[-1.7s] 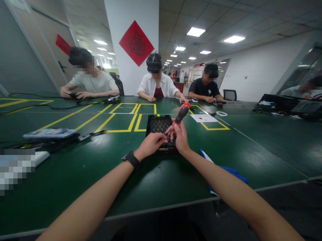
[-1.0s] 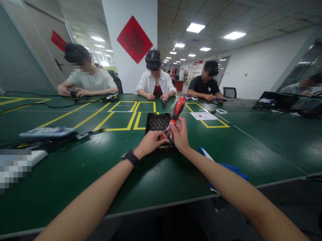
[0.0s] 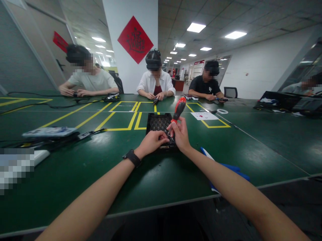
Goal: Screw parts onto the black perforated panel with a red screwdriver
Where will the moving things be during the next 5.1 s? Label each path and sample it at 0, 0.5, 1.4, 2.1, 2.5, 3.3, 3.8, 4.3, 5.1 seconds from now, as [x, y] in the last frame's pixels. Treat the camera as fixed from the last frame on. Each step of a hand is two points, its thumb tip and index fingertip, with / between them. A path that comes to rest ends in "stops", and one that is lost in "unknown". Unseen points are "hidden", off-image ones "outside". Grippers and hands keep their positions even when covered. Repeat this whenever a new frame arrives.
red and black screwdriver: [176, 116] [177, 116] [176, 115] [174, 116] [175, 115] [177, 116] [185, 117] [183, 122] [184, 123]
left hand: [169, 140]/[167, 141] [169, 139]/[168, 138] [168, 138]/[168, 137] [168, 139]/[168, 141] [170, 141]/[167, 141] [169, 140]/[167, 140] [165, 134]/[166, 134] [162, 130]/[164, 128] [161, 131]/[164, 132]
right hand: [174, 122]/[174, 119] [175, 122]/[172, 119] [173, 123]/[173, 120] [175, 123]/[170, 120] [173, 123]/[173, 120] [174, 123]/[174, 121] [178, 120]/[177, 120] [179, 121]/[178, 120] [182, 120]/[181, 123]

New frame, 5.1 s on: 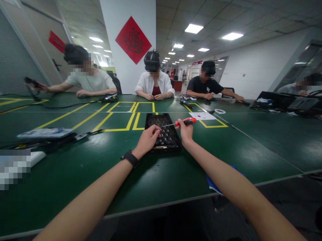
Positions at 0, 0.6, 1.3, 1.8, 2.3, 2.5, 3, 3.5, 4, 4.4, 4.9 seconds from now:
red and black screwdriver: [182, 123] [185, 125] [185, 123] [179, 128] [171, 132] [173, 129] [180, 124] [183, 119] [181, 119] stops
left hand: [159, 131]/[162, 131] [159, 133]/[160, 131] [158, 133]/[160, 133] [158, 133]/[160, 134] [158, 134]/[159, 134] [158, 133]/[159, 134] [158, 130]/[159, 135] [164, 132]/[165, 141] [165, 133]/[166, 143] stops
right hand: [180, 120]/[179, 123] [186, 120]/[184, 127] [185, 119]/[182, 122] [169, 128]/[171, 131] [162, 137]/[161, 134] [164, 134]/[162, 134] [169, 127]/[167, 127] [179, 119]/[175, 124] [177, 120]/[174, 125] stops

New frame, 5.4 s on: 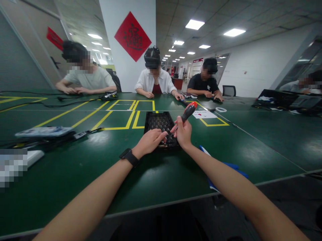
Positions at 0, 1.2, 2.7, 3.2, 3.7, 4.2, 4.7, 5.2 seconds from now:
red and black screwdriver: [184, 117] [181, 117] [173, 115] stops
left hand: [167, 133]/[166, 142] [171, 138]/[167, 139] stops
right hand: [180, 118]/[176, 122] [176, 119]/[172, 122] [173, 121]/[168, 120] [173, 121]/[171, 119] [173, 121]/[172, 120] [174, 120]/[170, 119] stops

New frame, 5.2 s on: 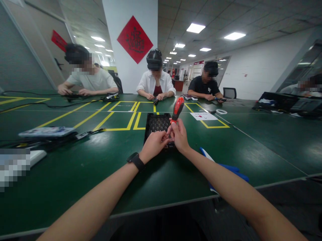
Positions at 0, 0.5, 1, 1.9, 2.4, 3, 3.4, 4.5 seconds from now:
left hand: [171, 141]/[167, 141] [171, 141]/[169, 140] [169, 140]/[170, 140] [168, 138]/[168, 139] [170, 139]/[168, 139] [169, 138]/[172, 133] [169, 139]/[171, 137] [169, 139]/[169, 138]

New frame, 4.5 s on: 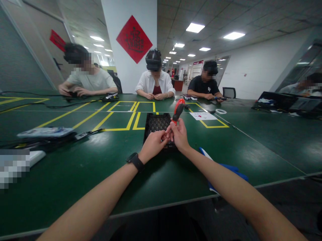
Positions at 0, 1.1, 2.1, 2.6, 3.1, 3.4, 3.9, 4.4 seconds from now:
red and black screwdriver: [176, 116] [176, 115] [177, 114] [177, 116] [177, 116] [182, 118] [170, 134] [131, 125]
left hand: [168, 138]/[168, 138] [169, 140]/[166, 141] [168, 138]/[169, 139] [167, 139]/[170, 136] [170, 140]/[167, 141] [168, 136]/[171, 135] [177, 137]/[176, 126] [136, 124]/[132, 124]
right hand: [173, 122]/[172, 120] [173, 122]/[174, 121] [175, 122]/[172, 118] [173, 123]/[172, 118] [171, 123]/[174, 120] [176, 122]/[174, 118] [177, 124]/[171, 119] [191, 121]/[187, 123]

